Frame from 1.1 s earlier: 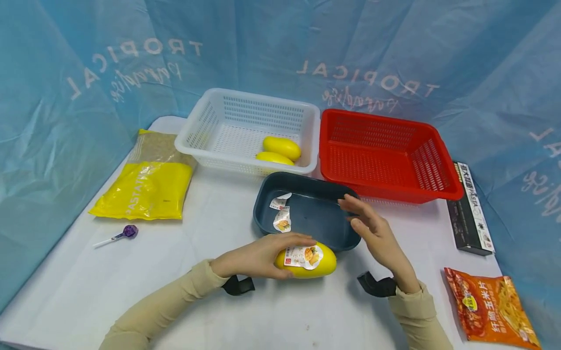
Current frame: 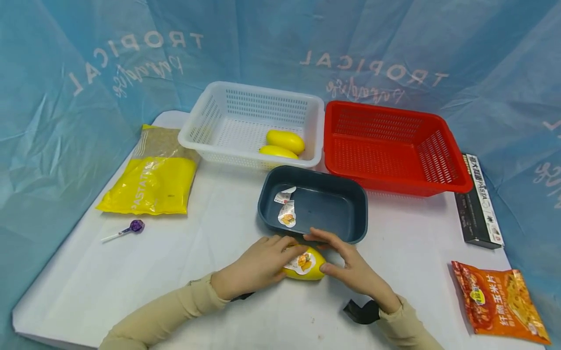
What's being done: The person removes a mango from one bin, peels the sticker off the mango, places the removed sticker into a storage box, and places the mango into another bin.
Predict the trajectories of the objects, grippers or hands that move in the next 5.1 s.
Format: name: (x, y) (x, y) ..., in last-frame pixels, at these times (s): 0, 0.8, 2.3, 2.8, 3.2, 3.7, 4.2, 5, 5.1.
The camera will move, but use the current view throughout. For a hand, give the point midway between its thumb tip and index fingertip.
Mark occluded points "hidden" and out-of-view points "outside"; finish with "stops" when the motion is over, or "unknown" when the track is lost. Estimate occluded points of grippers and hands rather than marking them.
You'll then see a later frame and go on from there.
white and orange fruit sticker: (301, 262) (297, 260) (301, 238) (317, 211) (307, 216) hidden hidden (306, 215) (306, 215)
left hand: (291, 257) (288, 254) (296, 226) (315, 200) (304, 206) (303, 216) (304, 221) (285, 161) (277, 154)
right hand: (307, 247) (293, 261) stops

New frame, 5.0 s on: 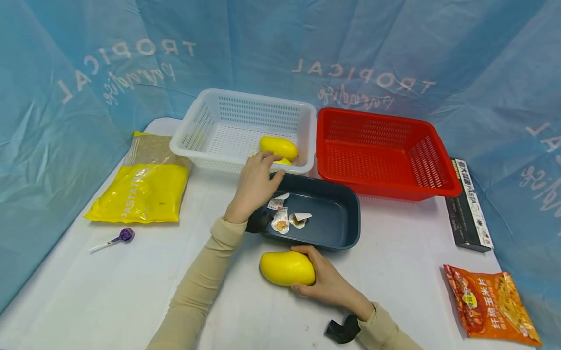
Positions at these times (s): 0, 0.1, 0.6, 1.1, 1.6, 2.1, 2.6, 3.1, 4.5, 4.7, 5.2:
yellow mango: (288, 268) (287, 268) (286, 269) (284, 273) (280, 272) (291, 232) (300, 187) (302, 151) (291, 112) (289, 114) (282, 119)
left hand: (277, 166) (269, 159) (208, 138) (181, 140) (182, 141) stops
right hand: (285, 266) (285, 266) (284, 267) (282, 270) (278, 267) (290, 230) (299, 186) (301, 150) (288, 109) (286, 112) (278, 116)

